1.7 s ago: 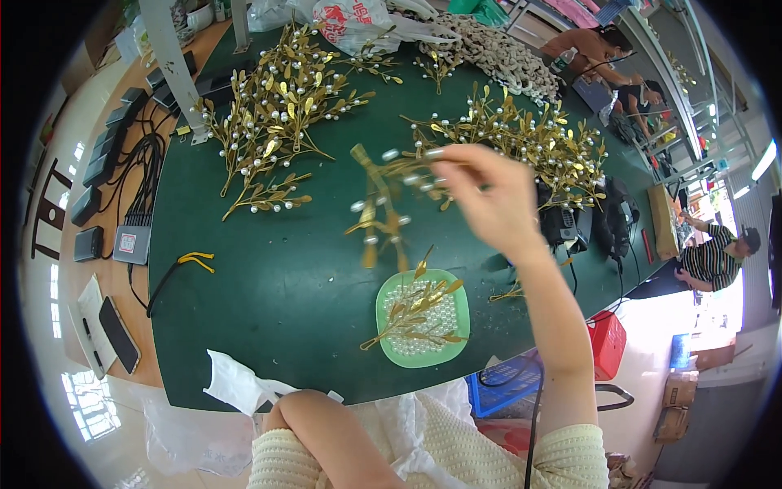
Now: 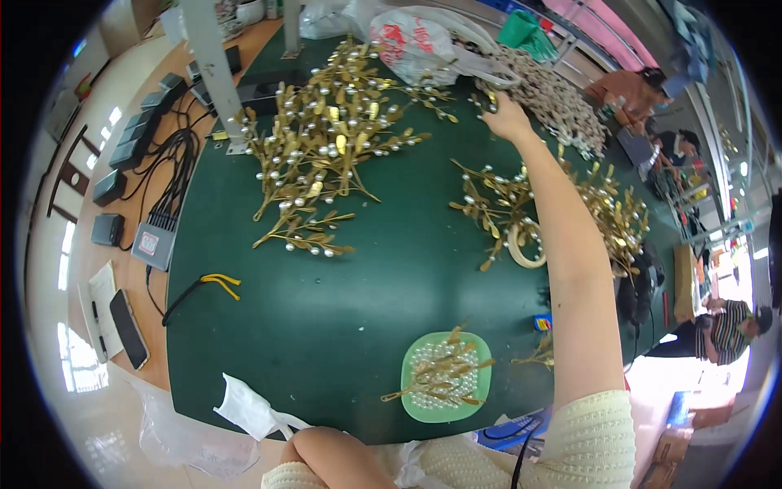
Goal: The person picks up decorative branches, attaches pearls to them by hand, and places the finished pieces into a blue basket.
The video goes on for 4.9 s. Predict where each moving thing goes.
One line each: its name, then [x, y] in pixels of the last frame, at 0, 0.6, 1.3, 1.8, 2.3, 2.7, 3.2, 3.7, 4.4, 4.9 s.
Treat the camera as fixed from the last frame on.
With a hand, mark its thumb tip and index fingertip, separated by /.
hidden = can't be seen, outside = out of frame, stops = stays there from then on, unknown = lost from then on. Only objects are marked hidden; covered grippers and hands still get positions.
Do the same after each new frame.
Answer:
small gold pearl sprig: [485, 99] [456, 115] [453, 119] [685, 230] [560, 435] hidden hidden hidden hidden hidden
gold branch with pearls: [428, 97] [428, 97] [424, 99] [652, 219] [553, 425] hidden hidden hidden hidden hidden
bunch of gold pearl branches: [299, 220] [299, 220] [299, 220] [299, 220] [299, 220] [299, 220] [299, 220] [299, 220] [239, 241] [532, 360]
right hand: [486, 116]/[496, 97] [454, 110]/[460, 92] [448, 80]/[449, 80] [704, 270]/[701, 255] [576, 432]/[575, 432] [550, 394]/[547, 396] [538, 388]/[545, 383] [525, 392]/[524, 387] [584, 399]/[586, 394] [608, 413]/[633, 359]

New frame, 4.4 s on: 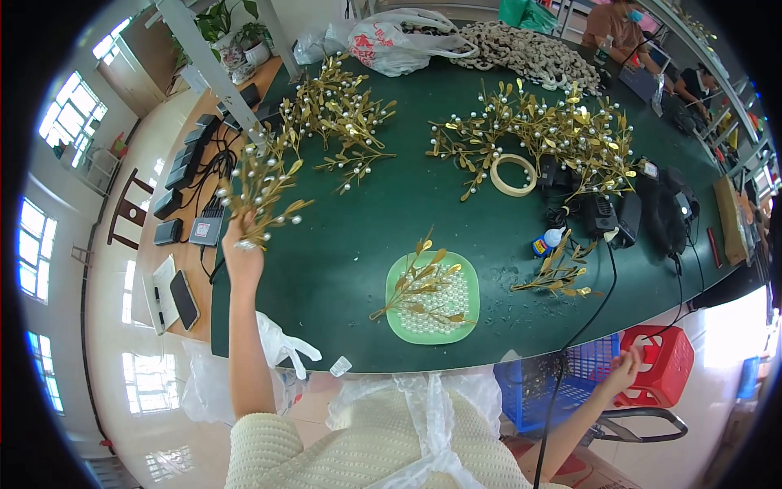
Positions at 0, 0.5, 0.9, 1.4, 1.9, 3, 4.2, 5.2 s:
bunch of gold pearl branches: [260, 192] [474, 237] [568, 315] [554, 298] [573, 365] hidden hidden hidden
gold branch with pearls: hidden hidden hidden hidden hidden [299, 129] [260, 166] [633, 264]
gold branch with pearls: hidden hidden hidden hidden hidden [282, 135] [219, 171] [659, 365]
left hand: [252, 221]/[250, 206] [467, 281]/[481, 285] [578, 350]/[582, 351] [569, 336]/[573, 349] [565, 383]/[568, 390] [321, 380]/[350, 358] [250, 207]/[214, 180] [606, 318]/[611, 261]
right hand: [629, 354]/[631, 348] [604, 314]/[630, 250] [644, 347]/[646, 317] [624, 369]/[630, 369] [631, 381]/[633, 334] [603, 357]/[604, 353] [599, 369]/[600, 363] [644, 373]/[650, 362]

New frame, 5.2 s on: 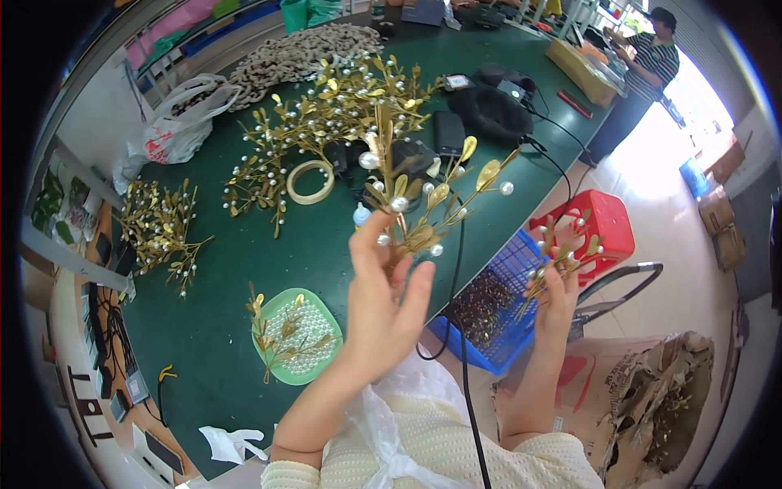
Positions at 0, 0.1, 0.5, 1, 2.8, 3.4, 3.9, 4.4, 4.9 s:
gold branch with pearls: [428, 196] [439, 212] [482, 262] [553, 269] hidden hidden hidden hidden hidden
gold branch with pearls: [562, 254] [572, 267] [537, 281] hidden hidden hidden hidden hidden hidden
gold branch with pearls: hidden hidden hidden hidden [78, 228] [436, 288] [579, 280] hidden hidden
tangled gold pearl branches: [181, 257] [181, 257] [181, 257] [181, 257] [181, 257] [181, 257] [181, 257] [179, 247] [154, 231]
left hand: [430, 268]/[393, 213] [428, 273]/[401, 217] [448, 306]/[436, 248] [483, 344]/[497, 283] [50, 241]/[56, 225] [405, 241]/[419, 236] [281, 245]/[276, 208] [190, 262]/[183, 227] [179, 266]/[153, 213]
right hand: [553, 270]/[556, 253] [555, 271]/[564, 264] [529, 274]/[537, 265] [577, 282]/[569, 268] [539, 233]/[537, 223] [495, 272]/[484, 253] [594, 281]/[590, 276] [543, 280]/[548, 268] [529, 258]/[528, 244]

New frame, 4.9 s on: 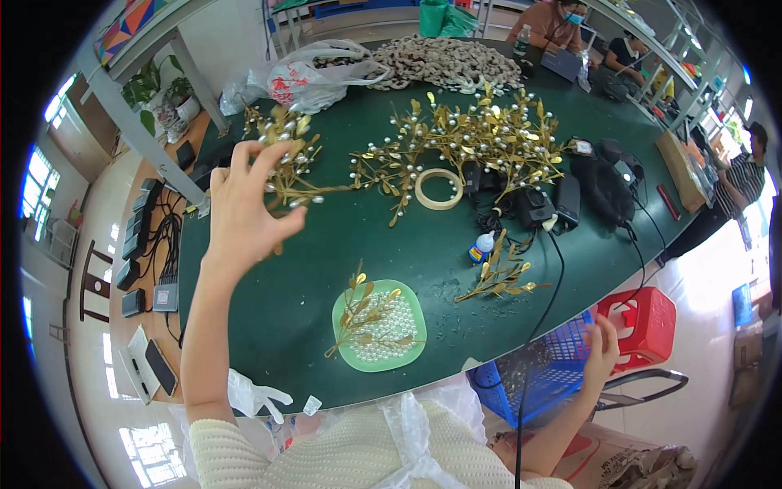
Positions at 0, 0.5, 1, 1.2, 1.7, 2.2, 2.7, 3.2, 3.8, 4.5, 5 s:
tangled gold pearl branches: [288, 171] [591, 292] [610, 340] [632, 350] [609, 367] hidden hidden hidden hidden hidden hidden
gold branch with pearls: hidden [257, 182] [257, 182] [257, 182] [257, 182] [257, 182] [249, 184] [243, 193] [555, 292] hidden hidden
gold branch with pearls: hidden hidden hidden hidden hidden hidden [272, 142] [272, 142] [272, 142] [272, 142] [284, 114]
gold branch with pearls: hidden hidden hidden hidden hidden hidden hidden hidden [272, 156] [272, 156] [283, 142]
left hand: [294, 215]/[292, 153] [564, 335]/[596, 304] [609, 303]/[636, 304] [635, 285]/[653, 286] [592, 321]/[608, 306] [364, 248]/[376, 224] [239, 200]/[223, 177] [229, 204]/[228, 183] [487, 313]/[519, 239] [290, 182]/[265, 158] [284, 114]/[283, 110]
right hand: [596, 329]/[598, 317] [572, 356]/[569, 342] [587, 378]/[586, 372] [649, 419]/[635, 412] [637, 376]/[626, 374] [565, 328]/[571, 320] [550, 380]/[548, 376] [604, 359]/[605, 353] [618, 340]/[602, 327] [592, 349]/[597, 344] [620, 318]/[620, 310]

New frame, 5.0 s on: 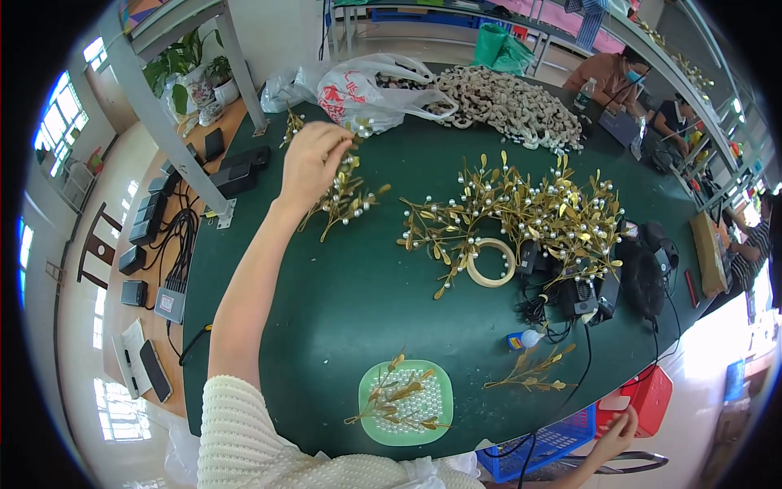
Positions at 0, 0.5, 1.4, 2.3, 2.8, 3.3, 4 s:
gold branch with pearls: [347, 144] [580, 404] hidden hidden hidden hidden hidden
gold branch with pearls: [340, 178] [330, 310] [359, 297] [601, 423] [597, 428] hidden hidden
gold branch with pearls: [349, 204] [349, 204] [349, 204] [349, 204] [349, 204] [321, 146] [307, 80]
gold branch with pearls: [293, 126] [293, 126] [293, 126] [293, 126] [293, 126] [293, 126] [310, 128]
left hand: [346, 143]/[347, 138] [531, 453]/[563, 452] [355, 299]/[353, 278] [543, 413]/[554, 420] [325, 227]/[308, 198] [307, 176]/[301, 183] [293, 103]/[298, 112]
right hand: [626, 415]/[628, 406] [531, 414]/[604, 379] [582, 433]/[586, 436] [569, 428]/[562, 416] [591, 424]/[582, 422] [532, 448]/[523, 450] [522, 435]/[514, 440]

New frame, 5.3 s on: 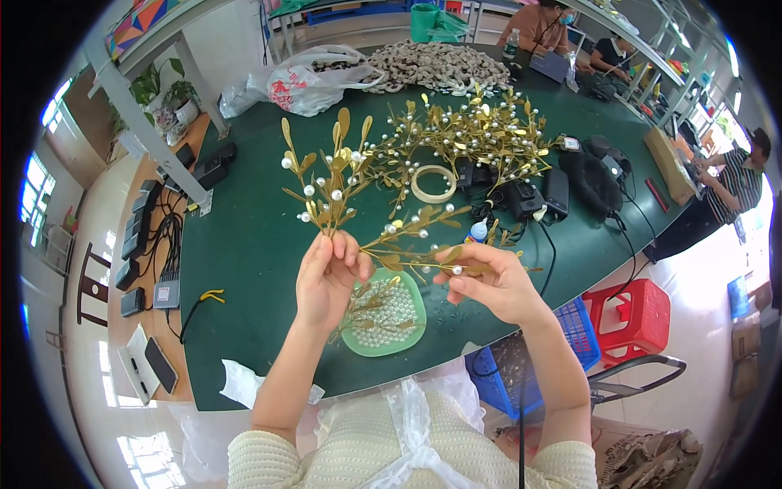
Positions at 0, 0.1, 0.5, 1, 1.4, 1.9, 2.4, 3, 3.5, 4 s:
gold branch with pearls: [328, 181] [315, 185] [300, 204] [375, 210] [534, 234] [595, 365] hidden hidden hidden hidden
gold branch with pearls: [409, 238] [395, 235] [365, 226] [364, 225] [364, 225] [364, 225] [340, 219] [307, 201] stops
bare gold leaf branch: [360, 303] [360, 303] [352, 296] [349, 295] [346, 294] stops
left hand: [320, 235]/[336, 257] [308, 237]/[324, 258] [297, 246]/[308, 253] [358, 252]/[363, 260] [441, 278]/[439, 240] [414, 241]/[416, 240] [361, 228]/[363, 225] [371, 207]/[367, 195] [369, 175]/[357, 155] [345, 163]/[345, 161]
right hand: [455, 279]/[441, 259] [440, 270]/[424, 253] [387, 249]/[377, 237] [402, 253]/[407, 187] [529, 248]/[532, 208] [596, 352]/[599, 355] [617, 288]/[623, 281] [455, 207]/[452, 205] [468, 197]/[463, 195] [453, 198]/[453, 200]

